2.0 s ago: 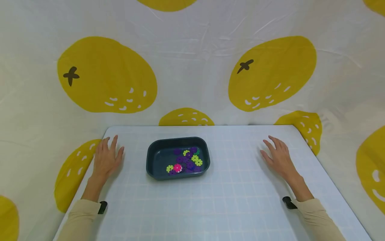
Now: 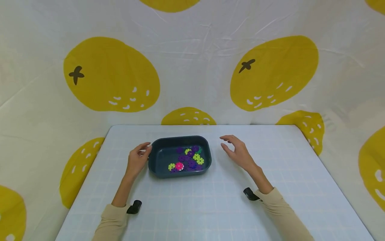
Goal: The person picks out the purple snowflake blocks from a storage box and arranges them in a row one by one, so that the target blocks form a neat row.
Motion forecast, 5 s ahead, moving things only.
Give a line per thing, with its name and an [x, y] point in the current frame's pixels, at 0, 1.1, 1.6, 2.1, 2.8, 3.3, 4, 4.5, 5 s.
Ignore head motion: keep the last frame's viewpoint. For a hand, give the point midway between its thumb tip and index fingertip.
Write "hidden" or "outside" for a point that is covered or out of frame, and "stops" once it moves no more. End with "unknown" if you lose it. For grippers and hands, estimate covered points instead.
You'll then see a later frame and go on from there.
purple snowflake block: [192, 163] [192, 163] [192, 163] [188, 161] [193, 148] [205, 141] [215, 140] [214, 144] [214, 143]
right hand: [221, 142] [188, 158] [186, 165] [185, 164] [194, 150] [206, 140] [215, 138] stops

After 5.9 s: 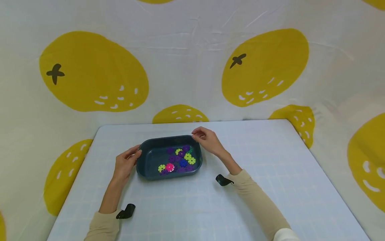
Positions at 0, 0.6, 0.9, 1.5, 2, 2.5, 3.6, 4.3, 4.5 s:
purple snowflake block: [182, 154] [182, 154] [181, 154] [181, 153] [181, 154] [179, 151] [194, 137] [212, 136] [214, 137]
right hand: [192, 136] [180, 147] [177, 150] [177, 154] [177, 155] [177, 153] [194, 136] [212, 133] [214, 135]

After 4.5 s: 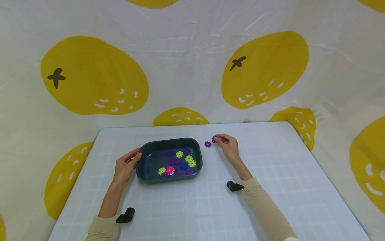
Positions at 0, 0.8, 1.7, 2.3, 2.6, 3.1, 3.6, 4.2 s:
right hand: [214, 138] [216, 141] [214, 140] [198, 141] [188, 147] [178, 152] [170, 160] [170, 163]

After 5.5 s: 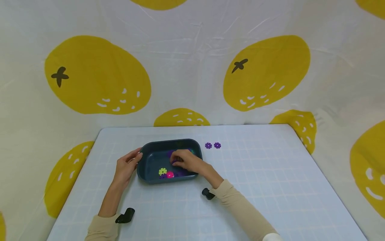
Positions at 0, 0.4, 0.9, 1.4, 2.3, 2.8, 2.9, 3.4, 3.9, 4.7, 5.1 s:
purple snowflake block: [173, 161] [178, 153] [191, 144] [206, 140] [227, 143] stops
right hand: [170, 165] [176, 155] [190, 145] [206, 139] [228, 142] [226, 143] [226, 143] [225, 141] [215, 140] [189, 152] [182, 156]

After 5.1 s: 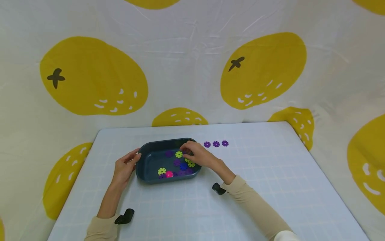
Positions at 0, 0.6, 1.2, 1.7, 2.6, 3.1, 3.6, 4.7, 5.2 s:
purple snowflake block: [177, 163] [177, 163] [177, 162] [177, 154] [196, 142] [212, 138] [225, 139] [234, 143] [234, 143]
right hand: [180, 155] [174, 162] [174, 163] [175, 157] [196, 142] [212, 137] [225, 138] [234, 141] [234, 141]

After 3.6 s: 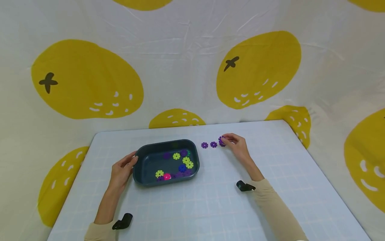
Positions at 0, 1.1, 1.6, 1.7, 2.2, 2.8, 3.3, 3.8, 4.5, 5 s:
purple snowflake block: [221, 139] [231, 144] stops
right hand: [222, 138] [232, 141] [231, 141] [232, 141] [230, 139] [218, 138] [203, 139] [188, 147] [172, 165] [168, 174]

